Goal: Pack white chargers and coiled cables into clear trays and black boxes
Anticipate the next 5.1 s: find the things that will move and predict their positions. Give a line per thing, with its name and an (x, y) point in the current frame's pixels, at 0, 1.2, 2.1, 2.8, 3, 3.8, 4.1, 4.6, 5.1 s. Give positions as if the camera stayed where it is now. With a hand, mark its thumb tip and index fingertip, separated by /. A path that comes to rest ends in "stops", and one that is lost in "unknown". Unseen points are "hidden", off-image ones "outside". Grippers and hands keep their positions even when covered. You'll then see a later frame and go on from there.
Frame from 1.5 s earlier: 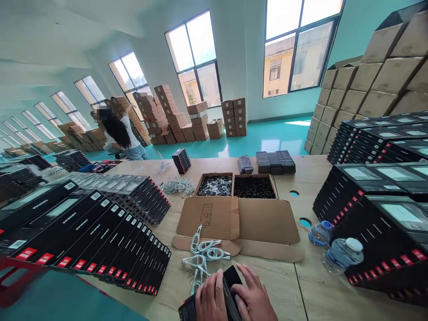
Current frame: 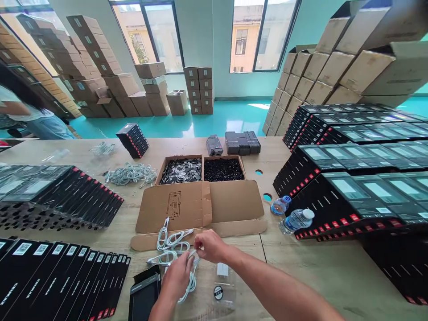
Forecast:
coiled white cable: (190, 272) (217, 278) (235, 291) (224, 296) (223, 302) (221, 294) (220, 282) (229, 280) (268, 274)
left hand: (195, 254)/(194, 258) (229, 288)/(220, 274) (238, 300)/(230, 300) (235, 314)/(232, 305) (233, 319)/(233, 306) (232, 310)/(224, 311) (229, 291)/(219, 301) (229, 272)/(232, 269) unknown
right hand: (200, 249)/(196, 247) (226, 261)/(218, 259) (246, 258)/(242, 268) (224, 292)/(225, 288) (228, 299)/(224, 294) (230, 288)/(223, 284) (226, 284)/(223, 287) (220, 264)/(212, 253) (265, 237)/(261, 257)

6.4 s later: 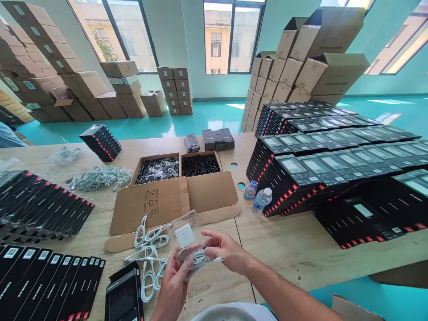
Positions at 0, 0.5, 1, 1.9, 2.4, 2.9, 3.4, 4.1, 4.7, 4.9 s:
clear tray with white charger: (188, 243) (186, 240) (174, 248) (174, 257) (176, 260) (176, 263) (180, 261) (184, 262) (175, 258) (178, 257)
coiled white cable: (199, 258) (195, 255) (186, 263) (187, 268) (186, 277) (186, 285) (187, 283) (192, 282) (183, 275) (185, 276)
left hand: (193, 255)/(190, 244) (194, 247)/(187, 248) (181, 251)/(179, 233) (181, 255)/(175, 234) (186, 257)/(175, 235) (185, 265)/(179, 241) (186, 261)/(178, 237) (188, 265)/(179, 238) (176, 259)/(172, 232) (180, 260)/(175, 233)
right hand: (202, 253)/(198, 234) (199, 254)/(197, 244) (191, 255)/(186, 254) (197, 240)/(199, 226) (188, 246)/(179, 242) (191, 254)/(181, 245) (198, 269)/(184, 239) (196, 256)/(183, 244) (195, 267)/(189, 242) (195, 268)/(187, 251)

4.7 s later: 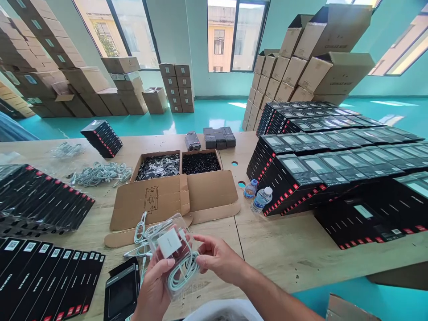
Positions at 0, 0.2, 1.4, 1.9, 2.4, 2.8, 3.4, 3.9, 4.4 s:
black retail box with window: (122, 292) (122, 292) (152, 271) (168, 262) (198, 257) (206, 256) (213, 279) stops
clear tray with white charger: (175, 254) (178, 253) (169, 225) (181, 239) (198, 253) (206, 255) (210, 270) stops
coiled white cable: (183, 271) (184, 272) (156, 236) hidden hidden hidden hidden hidden hidden
left hand: (176, 255)/(172, 229) (179, 256)/(174, 230) (156, 277)/(143, 243) (174, 275)/(165, 236) (207, 262)/(187, 235) (198, 247)/(188, 225) (198, 246)/(195, 241) (195, 239)/(194, 242) (197, 236)/(197, 240)
right hand: (195, 263)/(188, 239) (194, 265)/(187, 248) (188, 223)/(191, 205) (200, 229)/(192, 214) (209, 251)/(197, 248) (210, 220)/(207, 220) (214, 239)/(214, 243) (210, 240)/(216, 236) (207, 234)/(211, 238)

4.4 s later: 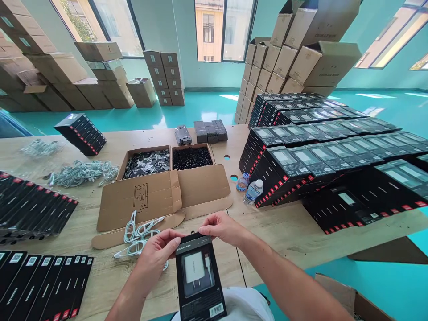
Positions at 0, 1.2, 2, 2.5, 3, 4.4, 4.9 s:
black retail box with window: (199, 278) (198, 271) (193, 252) (194, 247) (191, 239) (185, 251) (190, 278)
clear tray with white charger: (197, 270) (197, 261) hidden hidden (196, 230) (150, 228) (177, 218)
left hand: (186, 235)/(186, 238) (206, 262)/(195, 244) (204, 252)/(177, 225) (198, 255)/(183, 224) (195, 244)/(180, 216) (174, 231)/(158, 214) (183, 235)/(185, 214)
right hand: (196, 231)/(201, 235) (204, 235)/(203, 230) (204, 250)/(203, 244) (212, 234)/(201, 221) (203, 227)/(206, 218) (188, 228)/(171, 220) (196, 211)/(193, 193)

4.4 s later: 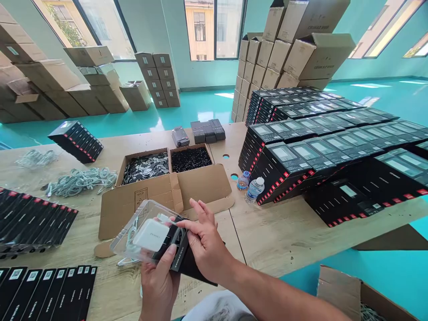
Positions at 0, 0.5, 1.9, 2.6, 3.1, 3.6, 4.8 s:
black retail box with window: (189, 257) (196, 283) (199, 278) (201, 289) (184, 285) hidden hidden
clear tray with white charger: (151, 235) (179, 223) (197, 275) (200, 287) outside hidden hidden
left hand: (176, 237)/(159, 220) (186, 240)/(187, 217) (178, 256)/(171, 241) (181, 250)/(182, 249) (167, 288)/(175, 279) unknown
right hand: (190, 233)/(173, 226) (198, 214)/(193, 195) (199, 245)/(195, 237) (200, 241)/(200, 239) (197, 270)/(193, 267) unknown

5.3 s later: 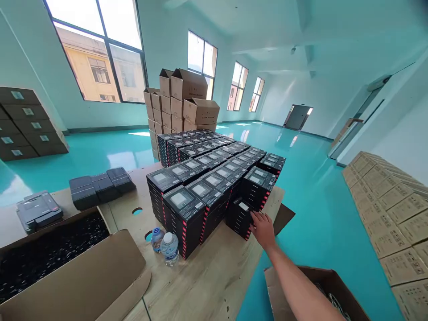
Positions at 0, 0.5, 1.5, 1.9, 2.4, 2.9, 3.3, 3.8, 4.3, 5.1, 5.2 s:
black retail box with window: (245, 209) outside hidden hidden hidden hidden hidden hidden hidden hidden hidden
clear tray with white charger: (243, 206) outside hidden hidden outside outside outside stops
right hand: (253, 224)/(249, 213) outside unknown

